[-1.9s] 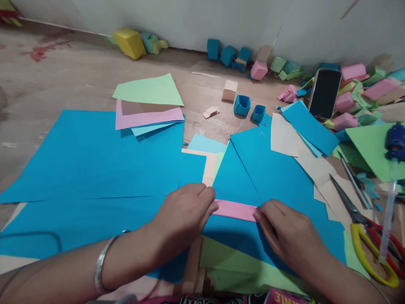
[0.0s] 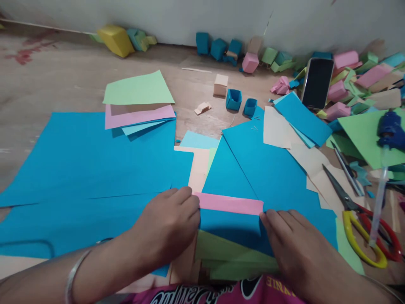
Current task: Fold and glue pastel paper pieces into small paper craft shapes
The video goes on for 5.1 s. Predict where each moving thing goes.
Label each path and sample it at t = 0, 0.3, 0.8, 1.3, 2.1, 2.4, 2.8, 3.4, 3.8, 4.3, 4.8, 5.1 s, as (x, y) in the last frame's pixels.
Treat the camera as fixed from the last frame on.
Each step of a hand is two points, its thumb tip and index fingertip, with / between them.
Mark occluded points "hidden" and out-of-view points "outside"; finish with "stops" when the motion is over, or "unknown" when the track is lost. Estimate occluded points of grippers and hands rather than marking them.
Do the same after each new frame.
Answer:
pink paper strip: (229, 203) (231, 202) (225, 191) (234, 204) (237, 201) (239, 197) (229, 192) stops
left hand: (192, 207)/(190, 225) (212, 211)/(214, 208) (211, 198)/(202, 163) (226, 222)/(227, 216) (215, 208)/(226, 201) (216, 202)/(223, 197) (215, 203)/(215, 202) (217, 202)/(215, 205) (222, 203)/(221, 202) (217, 198)/(209, 200) (219, 197)/(206, 195) (217, 197)/(206, 194)
right hand: (282, 234)/(264, 231) (265, 220)/(252, 210) (271, 201)/(263, 200) (241, 236)/(234, 241) (257, 206)/(250, 203) (270, 203)/(265, 201) (258, 207)/(250, 201) (249, 205)/(251, 210) (250, 205)/(249, 210) (250, 201)/(257, 207) stops

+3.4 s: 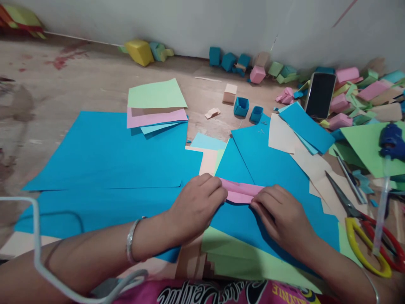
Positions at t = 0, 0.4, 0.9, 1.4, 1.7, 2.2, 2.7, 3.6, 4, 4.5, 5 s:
pink paper strip: (238, 193) (238, 192) (237, 191) (236, 191) (237, 191) (235, 191) (236, 190) (236, 191) (235, 189) (236, 192) (240, 182)
left hand: (224, 198)/(221, 202) (228, 200)/(227, 200) (223, 196)/(216, 197) (225, 194)/(213, 193) (223, 194)/(213, 191) (211, 187)/(212, 194) (227, 217)/(235, 202) (218, 203)/(206, 205) (227, 217)/(235, 206) (222, 206)/(212, 212) (236, 221)/(230, 212)
right hand: (254, 204)/(255, 209) (255, 203)/(254, 209) (255, 200)/(261, 207) (255, 199)/(261, 206) (255, 199)/(262, 205) (260, 199)/(258, 204) (251, 215)/(240, 203) (275, 214)/(267, 217) (254, 213)/(240, 199) (286, 206)/(276, 209) (264, 200)/(263, 205)

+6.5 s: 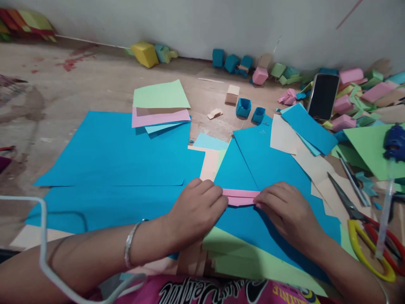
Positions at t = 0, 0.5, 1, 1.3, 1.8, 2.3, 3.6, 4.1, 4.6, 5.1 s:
left hand: (226, 204)/(221, 205) (229, 198)/(222, 199) (227, 196)/(222, 198) (227, 194)/(222, 198) (231, 201)/(242, 198) (233, 209)/(240, 203) (238, 221)/(243, 203) (225, 215)/(220, 218) (223, 203)/(210, 216) (220, 197)/(220, 199)
right hand: (259, 204)/(258, 206) (256, 201)/(263, 205) (256, 200)/(265, 206) (260, 198)/(265, 202) (262, 197)/(266, 203) (262, 197)/(266, 203) (269, 221)/(254, 204) (264, 219)/(249, 202) (265, 218)/(250, 204) (260, 206)/(255, 201)

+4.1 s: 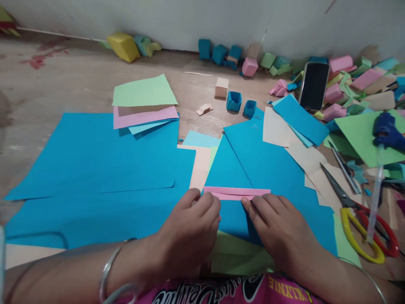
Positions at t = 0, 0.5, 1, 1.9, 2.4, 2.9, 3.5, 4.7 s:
pink paper strip: (237, 193) (238, 194) (234, 192) (234, 192) (233, 200) (233, 201) (236, 206) (220, 187)
left hand: (219, 216)/(214, 218) (216, 203)/(203, 218) (213, 196)/(213, 199) (223, 191)/(214, 192) (222, 198)/(220, 195) (227, 199)/(219, 201) (233, 210)/(230, 211) (208, 188)/(217, 183)
right hand: (259, 216)/(243, 200) (260, 214)/(245, 201) (254, 203)/(249, 198) (253, 192)/(254, 196) (256, 200)/(253, 206) (248, 204)/(242, 199) (246, 209)/(240, 209) (238, 181)/(235, 186)

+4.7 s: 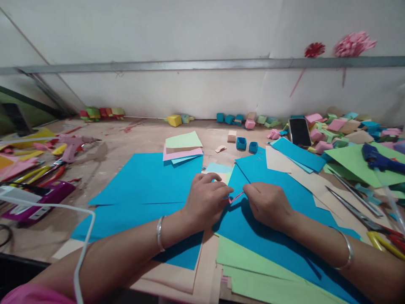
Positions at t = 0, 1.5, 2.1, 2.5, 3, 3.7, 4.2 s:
pink paper strip: (237, 198) (233, 195) (232, 180) (222, 171) (215, 177) (223, 181) (222, 183)
left hand: (227, 198)/(234, 195) (233, 201)/(233, 188) (216, 176)/(213, 184) (223, 175)/(221, 180) (231, 192)/(229, 197) (239, 207)/(232, 204) (240, 212)/(233, 202)
right hand: (250, 191)/(250, 200) (246, 192)/(245, 198) (250, 182)/(258, 193) (240, 184)/(244, 194) (246, 198)/(236, 197) (238, 209)/(236, 213) (238, 206)/(237, 205)

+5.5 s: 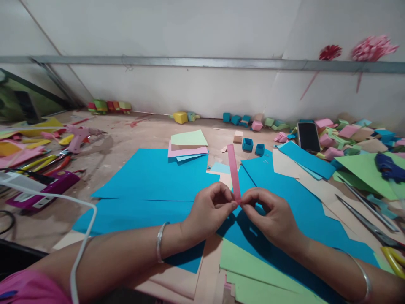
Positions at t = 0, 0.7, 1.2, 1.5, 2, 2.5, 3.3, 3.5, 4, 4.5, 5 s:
pink paper strip: (234, 175) (243, 181) (242, 179) (244, 181) (243, 190) (232, 177) (229, 186) (230, 185) (232, 186) (233, 185) (235, 188)
left hand: (242, 204)/(229, 202) (239, 204)/(240, 203) (237, 203)/(238, 204) (238, 202)/(239, 206) (239, 204)/(240, 208) (246, 203)/(237, 197) (247, 210)/(241, 210) (245, 207)/(241, 213) (242, 214)/(238, 221) (243, 213)/(237, 221) (243, 210)/(234, 219)
right hand: (245, 204)/(243, 207) (246, 206)/(242, 205) (245, 205)/(242, 206) (247, 206)/(241, 204) (244, 207)/(242, 210) (245, 209)/(239, 210) (248, 210)/(240, 213) (247, 209)/(241, 211) (244, 212)/(243, 216) (243, 208)/(244, 207) (245, 210)/(239, 211)

